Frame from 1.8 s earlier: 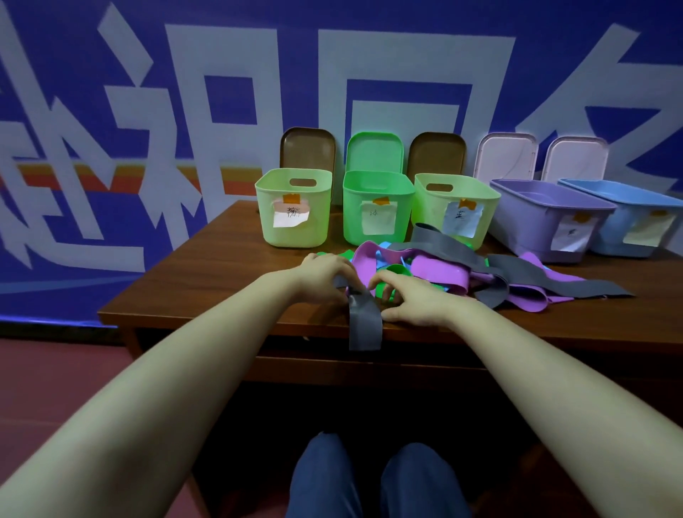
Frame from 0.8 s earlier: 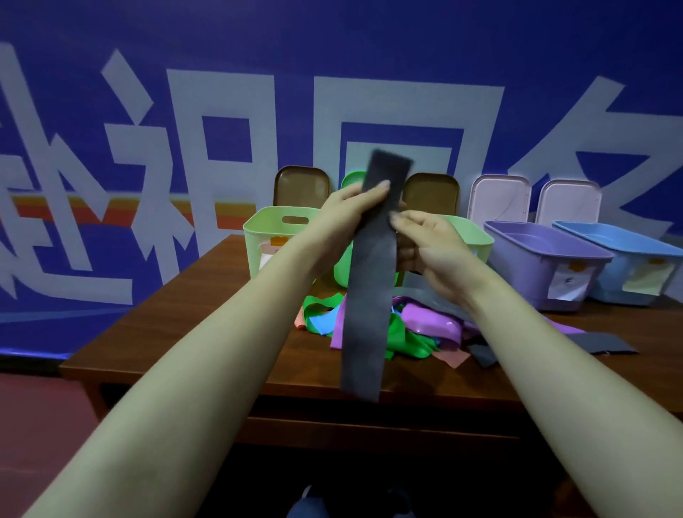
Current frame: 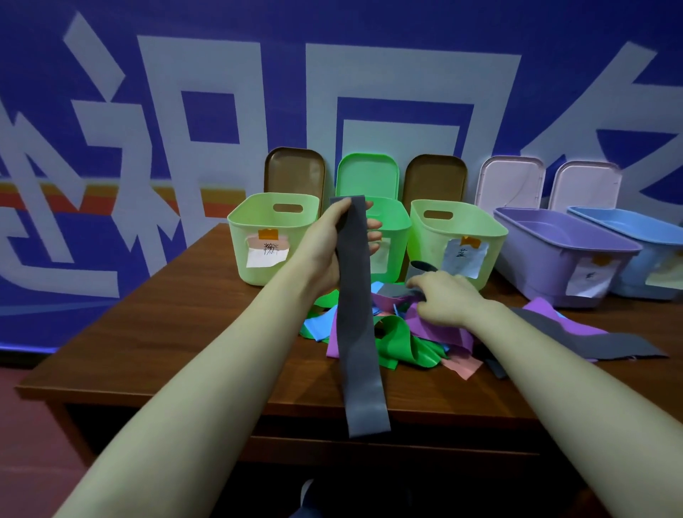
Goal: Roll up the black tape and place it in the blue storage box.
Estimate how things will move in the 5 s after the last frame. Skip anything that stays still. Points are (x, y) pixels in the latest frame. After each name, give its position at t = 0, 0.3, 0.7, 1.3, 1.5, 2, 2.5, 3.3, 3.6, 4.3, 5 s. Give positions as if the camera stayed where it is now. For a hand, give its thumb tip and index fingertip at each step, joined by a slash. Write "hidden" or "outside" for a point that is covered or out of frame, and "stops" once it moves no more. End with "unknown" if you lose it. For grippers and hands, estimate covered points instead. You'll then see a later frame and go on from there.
black elastic band: (356, 315) (357, 315) (363, 297) (373, 245) (383, 251) (385, 272) (385, 286) (366, 289) (368, 283) (359, 285) (375, 276)
black elastic band: (454, 315) (456, 311) (483, 273) (448, 237) (437, 224) (428, 267) (415, 276) (388, 268) (384, 269) (374, 274) (388, 273)
black elastic band: (461, 307) (461, 307) (461, 307) (461, 307) (461, 307) (461, 307) (461, 307) (461, 307) (449, 289) (449, 271) (424, 235)
left hand: (352, 203)/(373, 210) (353, 198)/(379, 211) (358, 181)/(389, 195) (355, 120)/(385, 134) (357, 106)/(405, 128) (336, 116)/(409, 133) (332, 131)/(404, 149) (354, 155)/(373, 165) (369, 175)/(398, 188) (372, 184)/(386, 199) (395, 182)/(389, 178)
right hand: (420, 301)/(408, 286) (434, 278)/(421, 273) (492, 205)/(481, 210) (426, 132)/(423, 140) (416, 132)/(407, 146) (389, 180)/(392, 196) (383, 193)/(382, 205) (425, 219)/(417, 251) (435, 275)/(434, 275) (428, 241)/(435, 240) (418, 216)/(421, 217)

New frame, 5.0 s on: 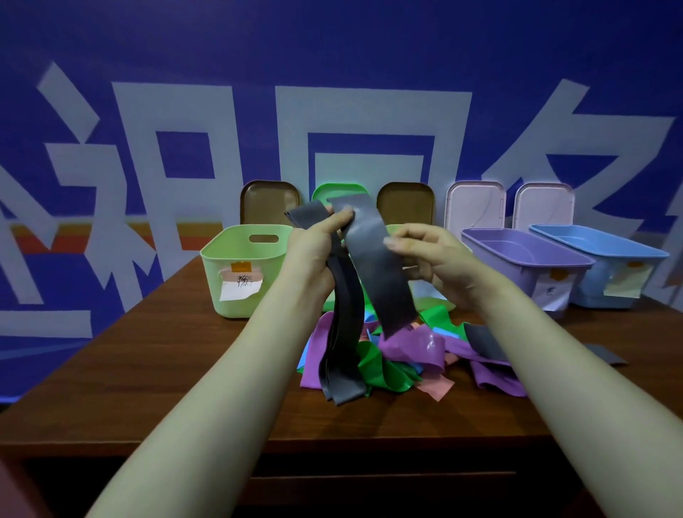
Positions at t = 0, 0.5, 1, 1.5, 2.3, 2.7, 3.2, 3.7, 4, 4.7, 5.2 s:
black elastic band: (341, 304) (337, 310) (341, 299) (351, 302) (360, 318) (378, 306) (406, 333) (417, 339) (409, 338) (371, 281) (322, 242)
black elastic band: (379, 265) (380, 290) (393, 307) (398, 320) (394, 350) (420, 346) (452, 364) (466, 347) (453, 349) (395, 282) hidden
black elastic band: (491, 342) (491, 342) (491, 342) (491, 342) (491, 342) (491, 342) (491, 342) (538, 356) (540, 346) (453, 240) (347, 252)
left hand: (355, 214)/(349, 211) (388, 239)/(386, 229) (323, 147)/(374, 184) (318, 149)/(393, 180) (350, 157)/(423, 208) (379, 154)/(427, 184) (440, 225)/(459, 241) (421, 228)/(448, 232) (410, 227)/(433, 230) (366, 178)/(389, 182) (334, 144)/(353, 165)
right hand: (376, 246)/(379, 247) (402, 200)/(400, 198) (384, 181)/(385, 169) (365, 178)/(374, 172) (379, 199)/(376, 176) (393, 176)/(392, 161) (462, 202)/(438, 201) (464, 336)/(476, 328) (484, 314)/(482, 314) (482, 129)/(483, 133) (352, 148)/(356, 142)

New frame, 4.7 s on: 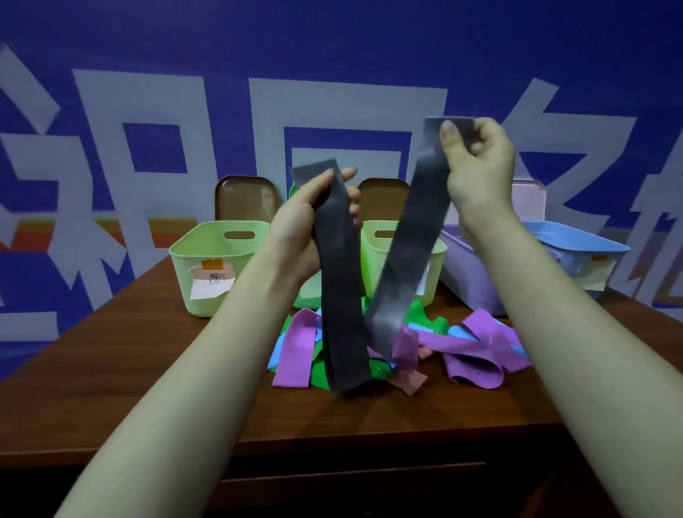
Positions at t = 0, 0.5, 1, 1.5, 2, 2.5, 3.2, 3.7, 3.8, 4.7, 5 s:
black elastic band: (340, 278) (293, 238) (288, 264) (290, 261) (291, 260) (305, 252) (309, 252) (311, 250) (319, 238) (315, 255) (317, 241)
black elastic band: (416, 235) (297, 232) (293, 232) (293, 226) (292, 227) (295, 223) (297, 223) (299, 221) (305, 214) hidden hidden
left hand: (334, 173)/(357, 178) (304, 138)/(324, 160) (295, 169)/(323, 191) (284, 166)/(326, 192) (288, 167)/(327, 190) (299, 168)/(338, 190) (302, 166)/(343, 200) (301, 164)/(344, 189) (332, 183)/(346, 188) (313, 178)/(318, 168) (313, 177)/(309, 153)
right hand: (448, 124)/(449, 129) (320, 142)/(323, 136) (305, 192)/(309, 187) (313, 187)/(320, 177) (311, 186)/(319, 177) (318, 182)/(328, 174) (321, 184)/(331, 170) (330, 180)/(330, 164) (344, 167)/(347, 152) (328, 189)/(327, 164) (337, 191)/(335, 162)

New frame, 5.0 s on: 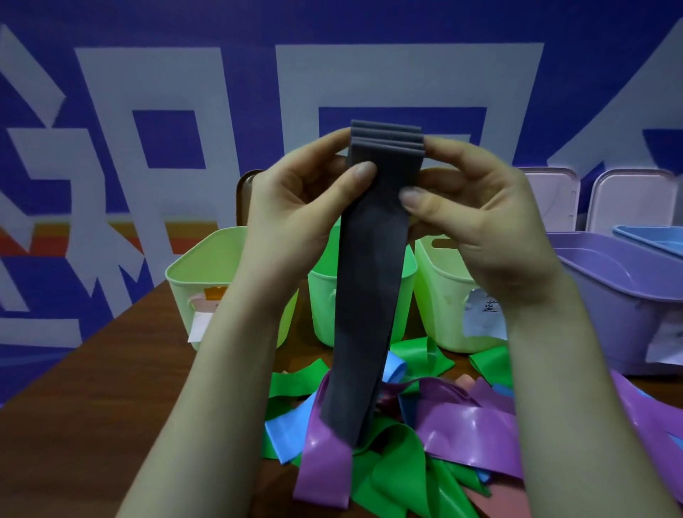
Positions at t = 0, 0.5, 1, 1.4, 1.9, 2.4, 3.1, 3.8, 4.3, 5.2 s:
black elastic band: (368, 278) (386, 258) (403, 227) (406, 235) (389, 289) (383, 310) (378, 311) (388, 291) (382, 294) (399, 272)
left hand: (364, 170)/(358, 128) (414, 207)/(407, 176) (448, 237)/(410, 174) (470, 246)/(422, 159) (377, 171)/(379, 120) (372, 149)/(372, 173) (377, 182)/(389, 184) (392, 199)/(396, 165) (380, 147)/(382, 208) (373, 196)/(377, 161)
right hand: (405, 194)/(402, 142) (442, 149)/(462, 96) (450, 140)/(467, 91) (451, 146)/(467, 110) (423, 173)/(420, 123) (404, 199)/(397, 165) (399, 165)/(376, 186) (415, 199)/(408, 155) (405, 215)/(409, 168) (404, 181)/(397, 130)

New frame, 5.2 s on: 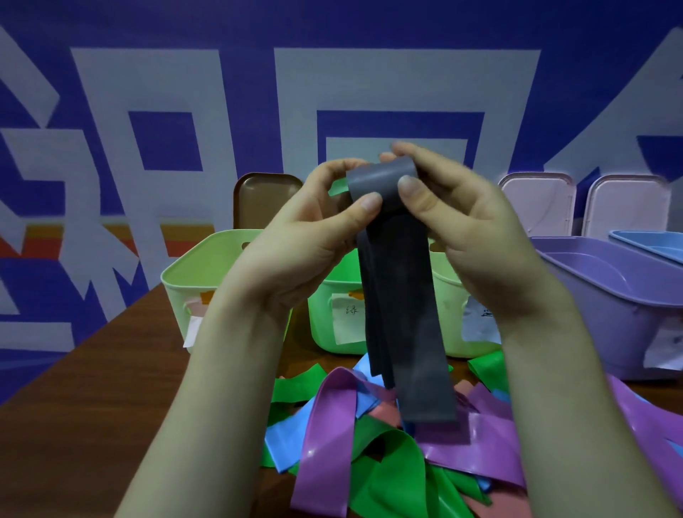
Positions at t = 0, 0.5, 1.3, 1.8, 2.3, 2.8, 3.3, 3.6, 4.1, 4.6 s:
black elastic band: (399, 278) (381, 265) (387, 271) (379, 257) (375, 244) (393, 239) (383, 242) (378, 223) (384, 220) (384, 208)
left hand: (374, 201)/(377, 165) (364, 204)/(372, 157) (377, 192)/(375, 155) (365, 190)/(363, 144) (379, 197)/(357, 141) (391, 213)/(356, 148) (377, 183)/(375, 148) (372, 190)/(355, 142) (389, 221)/(362, 138) (372, 179)/(383, 158)
right hand: (406, 186)/(397, 135) (394, 169)/(373, 143) (410, 211)/(410, 142) (396, 211)/(401, 144) (405, 165)/(403, 135) (414, 191)/(414, 132) (391, 231)/(401, 158) (389, 227)/(407, 123) (417, 168)/(385, 169) (398, 221)/(404, 152)

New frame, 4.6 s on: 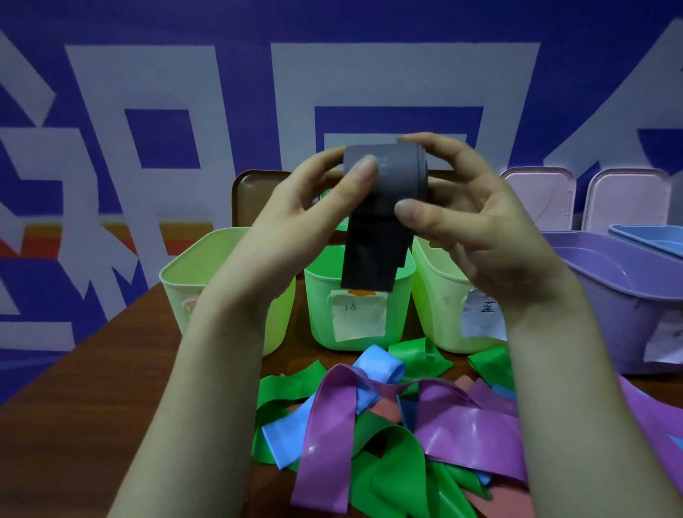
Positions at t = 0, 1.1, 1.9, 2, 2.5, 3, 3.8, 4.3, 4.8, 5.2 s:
black elastic band: (382, 203) (386, 193) (384, 199) (384, 202) (394, 198) (475, 221) outside (552, 159) outside outside
left hand: (370, 173)/(380, 152) (377, 229)/(365, 147) (369, 213)/(368, 173) (378, 220)/(367, 177) (387, 216)/(369, 170) (470, 238)/(434, 179) outside (553, 158)/(542, 139) outside outside
right hand: (396, 216)/(402, 147) (402, 197)/(389, 161) (396, 248)/(395, 161) (398, 250)/(393, 165) (405, 220)/(405, 152) (492, 256)/(486, 165) outside (564, 165)/(553, 129) outside outside

